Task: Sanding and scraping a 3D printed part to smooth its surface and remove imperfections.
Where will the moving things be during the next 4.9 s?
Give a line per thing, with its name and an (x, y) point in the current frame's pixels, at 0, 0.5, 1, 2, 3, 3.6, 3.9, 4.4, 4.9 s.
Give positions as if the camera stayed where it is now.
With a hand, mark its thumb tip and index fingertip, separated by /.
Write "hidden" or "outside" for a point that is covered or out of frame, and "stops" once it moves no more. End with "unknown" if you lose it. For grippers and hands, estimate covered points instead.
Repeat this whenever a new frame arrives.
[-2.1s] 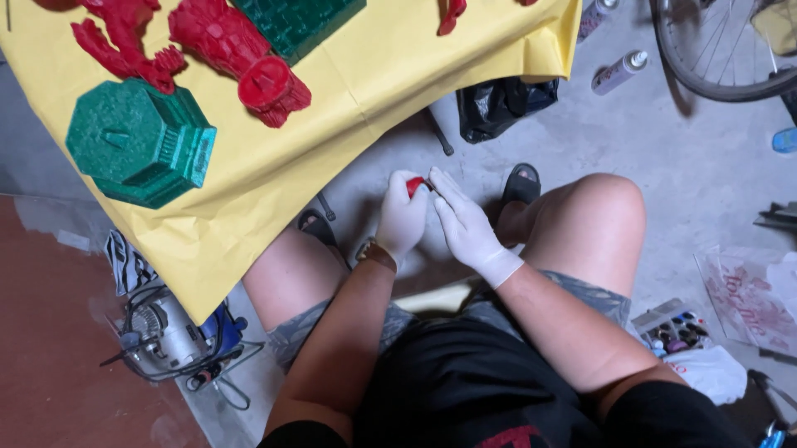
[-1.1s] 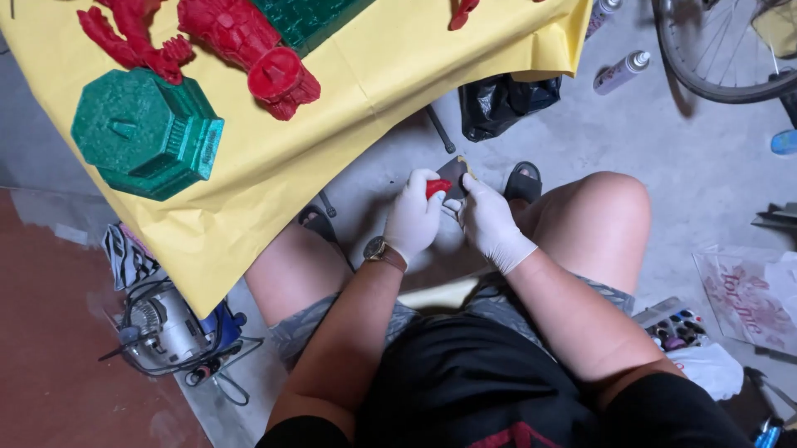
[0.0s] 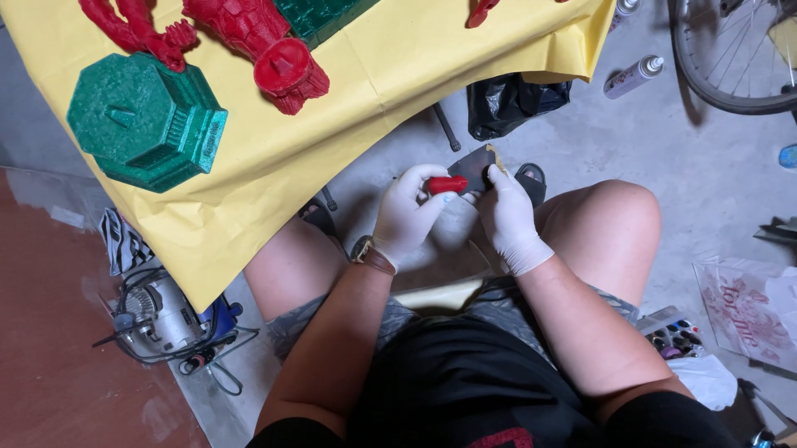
small red 3D printed figure part: (446, 184) (444, 191) (444, 199) (446, 203) (443, 202) (442, 204) (444, 205) (436, 196) (439, 199)
dark gray sandpaper piece: (473, 168) (470, 179) (484, 184) (479, 213) (469, 220) (468, 221) (468, 221) (488, 194) (485, 191)
left hand: (447, 195)/(445, 173) (437, 187)/(452, 175) (444, 193)/(453, 180) (448, 198)/(455, 181) (452, 203)/(459, 180) (451, 205)/(459, 179) (451, 206)/(461, 182) (435, 190)/(447, 174) (437, 197)/(455, 179)
right hand: (486, 161)/(487, 158) (473, 174)/(469, 163) (471, 192)/(474, 172) (465, 209)/(470, 206) (464, 212)/(465, 214) (460, 212)/(466, 213) (464, 213)/(468, 214) (475, 201)/(491, 191) (482, 199)/(493, 197)

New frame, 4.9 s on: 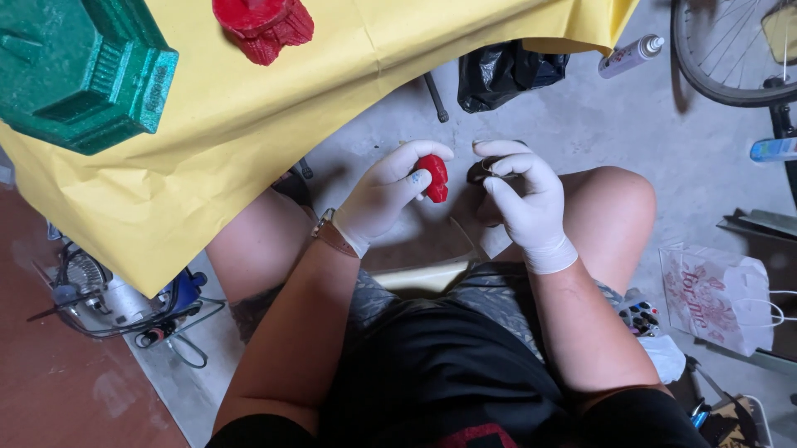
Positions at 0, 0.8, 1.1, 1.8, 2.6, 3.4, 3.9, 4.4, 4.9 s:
small red 3D printed figure part: (432, 177) (447, 187) (437, 177) (441, 179) (443, 184) stops
dark gray sandpaper piece: (484, 171) (474, 172) (488, 175) (472, 195) (469, 193) (472, 201) stops
left hand: (430, 175)/(452, 155) (445, 182)/(464, 159) (438, 173)/(450, 150) (441, 172)/(453, 154) (445, 178)/(458, 162) stops
right hand: (480, 180)/(492, 178) (461, 190)/(473, 183) (476, 175)/(491, 170) (465, 197)/(475, 192) (463, 189)/(471, 188) (469, 195)/(466, 196) (465, 195)/(464, 198) (466, 194)/(466, 197) (469, 190)/(468, 193)

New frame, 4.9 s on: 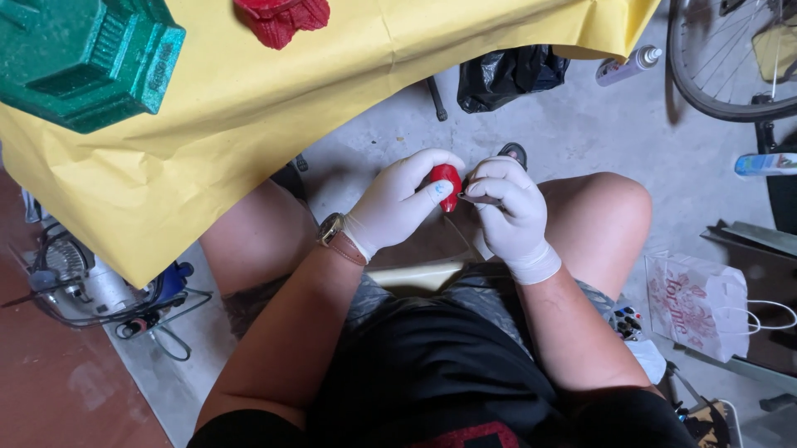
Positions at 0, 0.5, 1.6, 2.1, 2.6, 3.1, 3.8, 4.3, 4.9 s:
dark gray sandpaper piece: (477, 199) (481, 197) (477, 198) (481, 197) (487, 194) (497, 189) (487, 190) (497, 188) (484, 194)
left hand: (451, 182)/(461, 163) (445, 175)/(460, 156) (445, 178)/(461, 161) (446, 170)/(463, 159) (449, 166)/(463, 154) (442, 170)/(462, 164) stops
right hand: (471, 189)/(470, 193) (474, 187)/(476, 193) (464, 191)/(469, 194) (464, 190)/(469, 190) (463, 188)/(471, 187) (478, 183)/(486, 180) (460, 188)/(469, 184) (476, 183)/(485, 180) (460, 190)/(468, 184)

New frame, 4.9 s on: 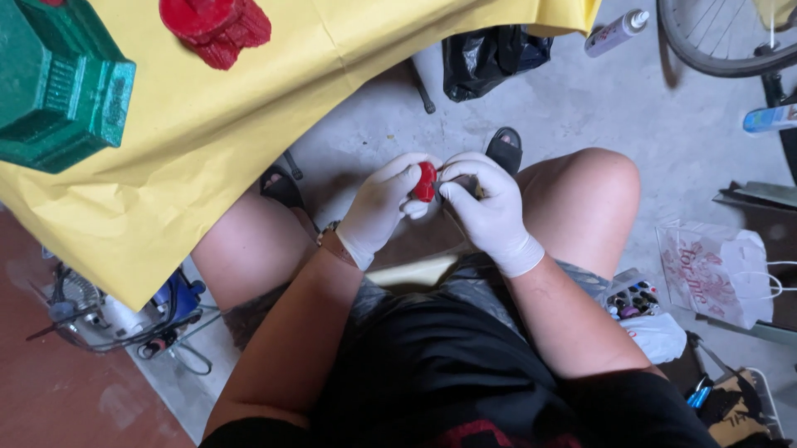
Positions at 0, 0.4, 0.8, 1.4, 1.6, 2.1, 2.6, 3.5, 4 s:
small red 3D printed figure part: (423, 182) (423, 182) (423, 193) (424, 188) (422, 185) (431, 179) outside outside outside
dark gray sandpaper piece: (461, 185) (460, 187) (460, 194) (498, 203) (502, 183) (509, 169) (472, 143) (454, 145) (453, 143)
left hand: (420, 169)/(439, 163) (418, 166)/(435, 161) (419, 168)/(432, 163) (420, 178)/(443, 169) (423, 178)/(441, 166) (422, 183)/(445, 162) (412, 4)/outside outside outside
right hand: (437, 184)/(444, 178) (440, 180)/(444, 176) (438, 180)/(443, 177) (485, 213)/(493, 201) (490, 188)/(497, 180) (505, 169)/(507, 166) (471, 133)/(477, 125) (459, 140)/(451, 127) (456, 133)/(458, 125)

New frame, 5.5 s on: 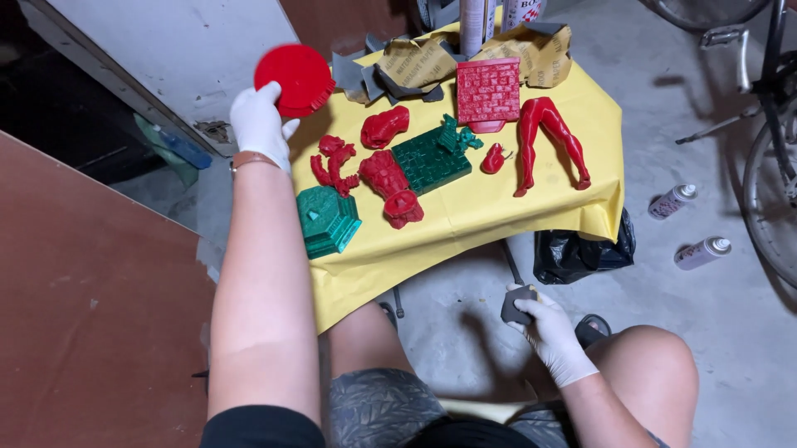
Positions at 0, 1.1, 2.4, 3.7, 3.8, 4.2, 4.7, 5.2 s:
dark gray sandpaper piece: (518, 305) (505, 290) (538, 276) (476, 291) (505, 276) (515, 275) (528, 273) (541, 271)
red 3D printed round disc: (294, 80) (487, 305) (496, 305) (487, 308) (488, 312) (487, 306) (488, 308) (498, 304)
left hand: (275, 86)/(273, 87) (479, 316)/(477, 299) stops
right hand: (518, 304)/(512, 287) (506, 306)/(501, 281) (544, 285)/(538, 268) (483, 323)/(475, 296) (507, 302)/(503, 276) (511, 293)/(507, 274) (510, 299)/(507, 274) (537, 267)/(538, 262)

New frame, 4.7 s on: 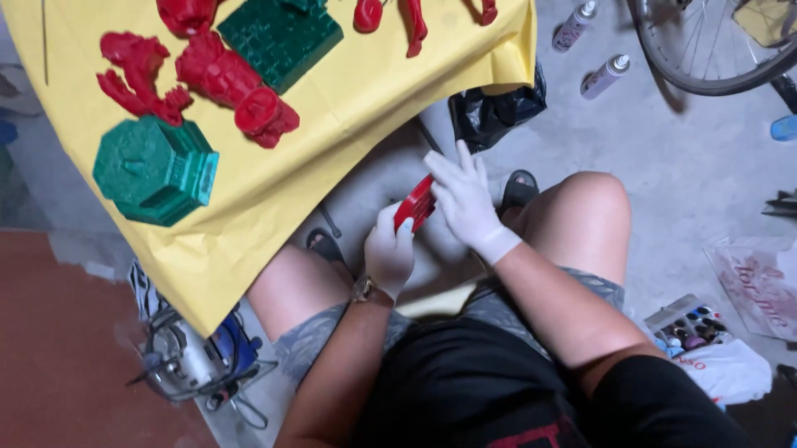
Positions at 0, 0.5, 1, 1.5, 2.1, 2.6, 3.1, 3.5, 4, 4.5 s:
dark gray sandpaper piece: (447, 153) (460, 147) (432, 152) (396, 192) (394, 205) (393, 215) (422, 174) (444, 142) (403, 205) (395, 194)
red 3D printed round disc: (416, 204) (424, 197) (421, 204) (408, 200) (408, 213) (412, 199) (411, 216) (416, 201) (420, 244) (411, 240)
left hand: (406, 215)/(402, 203) (405, 216)/(403, 204) (431, 219)/(417, 193) (409, 218)/(408, 211) (419, 217)/(414, 206) (414, 210)/(407, 198) (415, 219)/(411, 200) (415, 211)/(408, 198) (434, 211)/(425, 197) (418, 221)/(412, 219)
right hand: (435, 188)/(425, 161) (455, 143)/(455, 136) (450, 176)/(437, 154) (413, 221)/(397, 194) (419, 201)/(405, 191) (413, 232)/(387, 212) (426, 211)/(415, 196) (469, 159)/(451, 132) (418, 214)/(399, 198) (417, 225)/(393, 208)

